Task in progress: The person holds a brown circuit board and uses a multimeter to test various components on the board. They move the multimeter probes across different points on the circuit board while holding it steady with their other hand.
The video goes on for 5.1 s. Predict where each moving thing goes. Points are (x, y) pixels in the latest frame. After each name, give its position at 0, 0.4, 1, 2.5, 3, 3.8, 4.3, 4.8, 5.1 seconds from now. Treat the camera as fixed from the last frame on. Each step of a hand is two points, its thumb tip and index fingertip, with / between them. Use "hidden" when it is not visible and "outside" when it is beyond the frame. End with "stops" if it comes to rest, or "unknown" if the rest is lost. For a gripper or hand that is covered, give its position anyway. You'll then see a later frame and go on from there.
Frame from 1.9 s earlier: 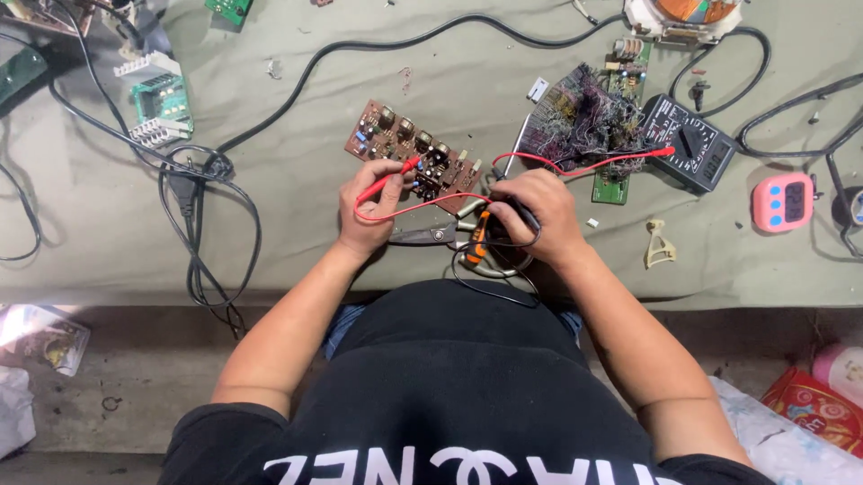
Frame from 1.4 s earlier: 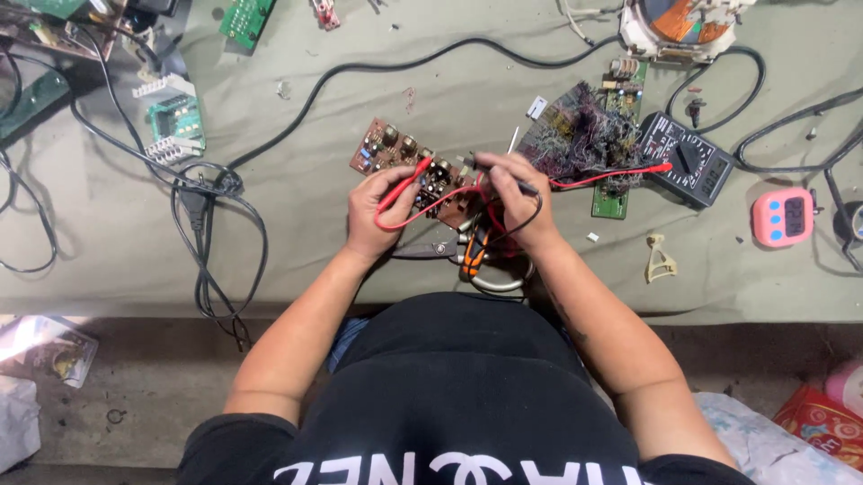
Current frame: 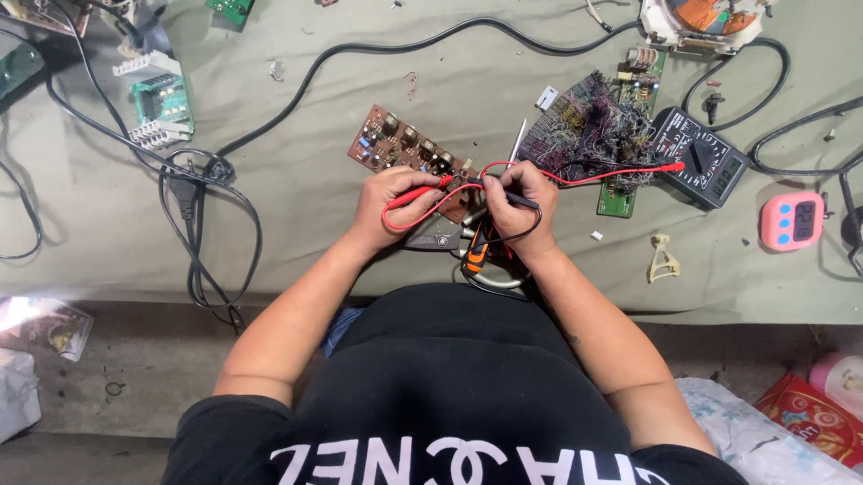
red multimeter probe: (417, 193) (416, 195) (417, 194) (416, 193) (414, 193) (416, 193) (414, 194) (398, 191) (367, 136)
black multimeter probe: (510, 195) (511, 198) (512, 197) (511, 197) (510, 197) (512, 197) (509, 196) (498, 213) (478, 177)
left hand: (440, 190)/(439, 183) (438, 193)/(439, 186) (435, 192)/(438, 184) (436, 190)/(438, 186) (435, 191)/(438, 185) (435, 192)/(437, 188) (435, 193)/(436, 188) (415, 186)/(420, 180) (383, 130)/(385, 114)
right hand: (490, 177)/(502, 189) (491, 178)/(503, 189) (492, 177)/(503, 190) (491, 177)/(503, 190) (492, 177)/(502, 191) (492, 178)/(503, 190) (491, 177)/(502, 190) (489, 216)/(480, 193) (434, 238)/(450, 202)

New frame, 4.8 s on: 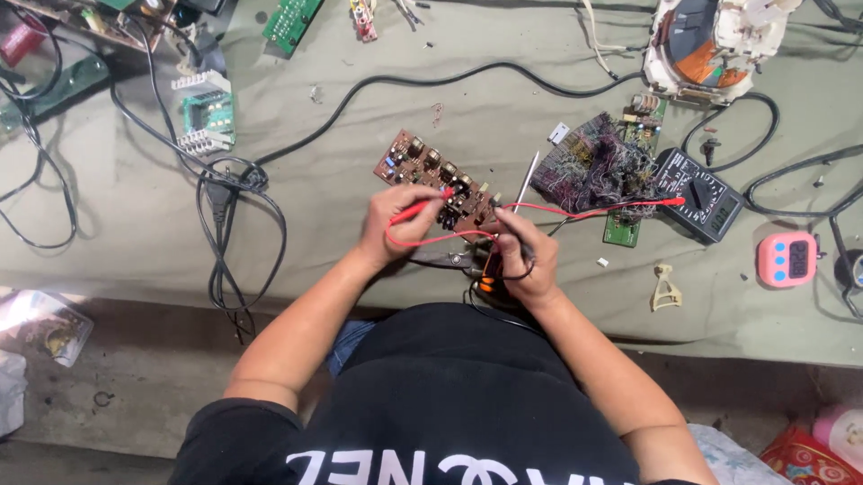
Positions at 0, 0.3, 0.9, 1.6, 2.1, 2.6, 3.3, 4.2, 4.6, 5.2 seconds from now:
brown circuit board: (438, 185) (439, 188) (435, 180) (435, 178) (429, 165) (433, 146) stops
red multimeter probe: (421, 205) (397, 153) (384, 156) (369, 142) (368, 149) (400, 169) (390, 135) (404, 177) (413, 191) (415, 197)
black multimeter probe: (512, 229) (495, 196) (480, 148) (479, 148) (467, 129) (470, 184) (460, 184) (463, 174) (465, 199) (457, 195)
left hand: (436, 200)/(441, 196) (412, 148)/(415, 134) (398, 145)/(399, 137) (381, 133)/(381, 120) (380, 145)/(378, 129) (414, 167)/(416, 155) (401, 128)/(403, 118) (419, 172)/(416, 166) (425, 182)/(422, 182) (424, 188)/(424, 188)
right hand: (505, 231)/(497, 210) (451, 251)/(467, 217) (459, 215)/(463, 164) (460, 210)/(468, 168) (463, 192)/(461, 155) (441, 207)/(448, 185) (448, 207)/(450, 208) (466, 198)/(453, 180) (456, 202)/(452, 189) (448, 200)/(442, 188)

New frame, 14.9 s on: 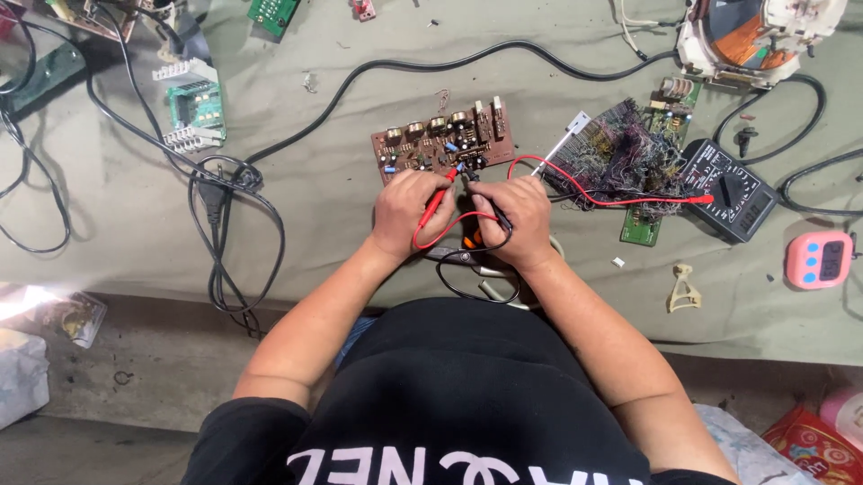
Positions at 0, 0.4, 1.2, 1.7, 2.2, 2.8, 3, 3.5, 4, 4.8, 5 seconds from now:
red multimeter probe: (437, 199) (421, 205) (425, 204) (426, 204) (427, 201) (429, 202) (429, 203) (422, 206) (383, 219) stops
black multimeter probe: (487, 199) (481, 200) (473, 204) (473, 204) (482, 206) (482, 204) (478, 204) (472, 203) (437, 209) stops
left hand: (450, 192)/(449, 189) (435, 196)/(435, 192) (438, 199)/(439, 193) (439, 199)/(439, 194) (439, 198)/(442, 191) (441, 197)/(444, 192) (440, 199)/(443, 193) (433, 203)/(434, 198) (394, 212)/(393, 209) stops
right hand: (478, 198)/(471, 190) (471, 201)/(466, 191) (463, 205)/(460, 194) (463, 207)/(459, 196) (469, 206)/(463, 194) (468, 207)/(462, 194) (466, 206)/(461, 195) (462, 210)/(459, 197) (423, 235)/(418, 207) (426, 218)/(419, 206) (424, 218)/(420, 206)

